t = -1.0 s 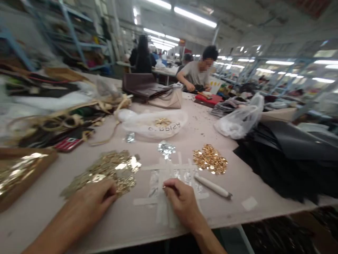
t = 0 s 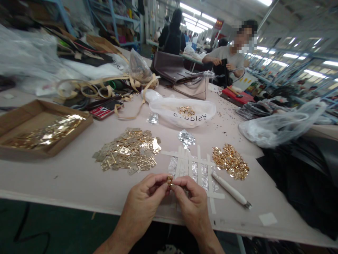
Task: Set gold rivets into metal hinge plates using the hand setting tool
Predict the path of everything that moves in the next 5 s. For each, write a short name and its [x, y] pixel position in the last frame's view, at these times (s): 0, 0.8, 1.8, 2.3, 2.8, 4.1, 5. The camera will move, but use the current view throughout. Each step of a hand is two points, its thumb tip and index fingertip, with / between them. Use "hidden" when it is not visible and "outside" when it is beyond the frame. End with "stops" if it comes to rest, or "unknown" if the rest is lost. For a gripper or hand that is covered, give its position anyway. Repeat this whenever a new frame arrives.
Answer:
white tape-wrapped hand setting tool: [231, 190] [231, 190] [231, 190] [231, 190] [231, 190] [231, 190] [200, 181]
gold hinge plate: [170, 181] [175, 183] [181, 177] [179, 179] [178, 180] [180, 181] [180, 183]
left hand: [168, 184]/[170, 179] [172, 188]/[175, 184] [172, 188]/[183, 181] [172, 192]/[182, 185] [172, 193]/[182, 184] [171, 196]/[182, 188] [170, 196]/[182, 187]
right hand: [175, 186]/[170, 187] [179, 187]/[176, 188] [186, 186]/[179, 188] [192, 150]/[189, 149] [190, 151]/[188, 153] [188, 179]/[183, 176] [222, 159]/[220, 177]

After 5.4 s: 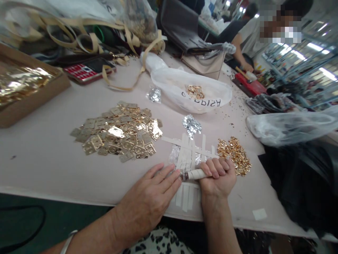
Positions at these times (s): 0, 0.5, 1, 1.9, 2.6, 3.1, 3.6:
white tape-wrapped hand setting tool: [200, 174] [205, 173] [202, 171] [218, 185] [208, 183] [201, 175] [207, 177]
gold hinge plate: [181, 176] [178, 174] [180, 173] [184, 172] [185, 182] [182, 180] [180, 179]
left hand: [170, 193]/[181, 182] [174, 196]/[182, 184] [173, 195]/[182, 184] [172, 181]/[186, 178] [177, 202]/[186, 192] [176, 199]/[185, 189] [176, 201]/[183, 189]
right hand: [225, 157]/[225, 172] [217, 156]/[217, 181] [223, 155]/[221, 177] [229, 170]/[228, 197] [242, 168]/[235, 185] [225, 159]/[226, 172] [208, 165]/[213, 188]

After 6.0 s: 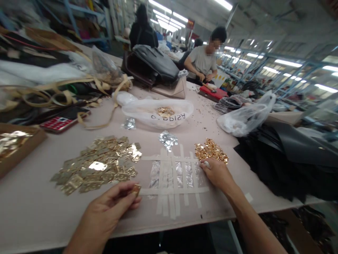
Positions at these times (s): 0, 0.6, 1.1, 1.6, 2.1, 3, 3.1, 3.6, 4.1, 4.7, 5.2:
white tape-wrapped hand setting tool: [207, 165] [222, 176] [206, 186] [187, 196] [188, 197] [175, 146] [174, 145] [173, 145] [187, 161] [170, 184] [186, 178]
gold hinge plate: hidden [150, 187] [156, 186] [163, 190] [169, 192] [162, 195] [161, 195] [157, 196] [157, 200] [156, 201] [158, 199]
small gold rivet: hidden hidden [186, 181] [165, 196] [170, 192] hidden hidden hidden hidden hidden hidden
right hand: [201, 165]/[200, 165] [204, 169]/[208, 172] [189, 183]/[189, 184] [168, 196]/[166, 198] [170, 195]/[171, 195] [171, 151]/[170, 152] [171, 151]/[171, 153] [171, 151]/[172, 153] [174, 164]/[174, 164] [167, 196]/[165, 198] [169, 173]/[168, 176]

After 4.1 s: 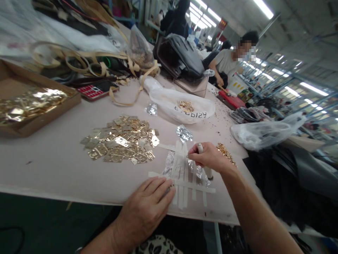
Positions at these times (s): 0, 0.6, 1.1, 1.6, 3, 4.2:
white tape-wrapped hand setting tool: [204, 159] [184, 175] [209, 173] [194, 181] [195, 179] [222, 196]
left hand: [168, 199]/[175, 192] [169, 199]/[177, 189] [169, 199]/[175, 193] [168, 200]/[177, 192] [169, 205]/[176, 193] [171, 186]/[174, 189]
right hand: [191, 158]/[190, 158] [180, 185]/[177, 186] [192, 164]/[189, 167] [215, 157]/[210, 162] [212, 164]/[204, 171] [225, 178]/[217, 186]

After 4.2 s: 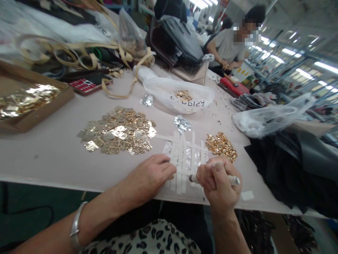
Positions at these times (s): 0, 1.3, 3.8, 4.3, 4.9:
white tape-wrapped hand setting tool: [214, 179] [188, 165] [222, 162] [212, 151] [221, 165]
left hand: [168, 173]/[171, 176] [168, 186]/[174, 178] unknown
right hand: [217, 162]/[209, 170] [209, 144]/[204, 149] [217, 160]/[215, 156] [210, 149]/[208, 150] [209, 163]/[212, 165]

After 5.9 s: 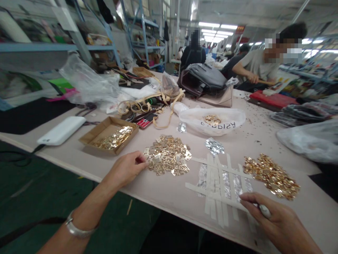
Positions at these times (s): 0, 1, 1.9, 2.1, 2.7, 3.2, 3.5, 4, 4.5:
white tape-wrapped hand setting tool: [264, 211] [233, 212] [234, 207] [233, 208] [244, 181] [220, 151] [219, 151] [226, 188] [222, 189]
gold hinge plate: [147, 162] [207, 199] [213, 196] [213, 197] [214, 193] [210, 194] stops
small gold rivet: [240, 199] [208, 202] [214, 196] [214, 196] hidden hidden hidden hidden hidden
left hand: [149, 163]/[145, 165] [210, 195]/[210, 191] [210, 197]/[218, 197] [211, 200]/[222, 194] [213, 205]/[219, 202] [204, 205]/[214, 202] [207, 208]/[217, 202] [207, 209]/[216, 199] [209, 210]/[215, 200]
right hand: [245, 203]/[243, 202] [214, 205]/[209, 205] [215, 199]/[215, 202] [216, 199]/[214, 200] [233, 177]/[229, 175] [216, 153]/[216, 155] [217, 153]/[218, 156] [219, 192]/[211, 194] [216, 194]/[212, 191]

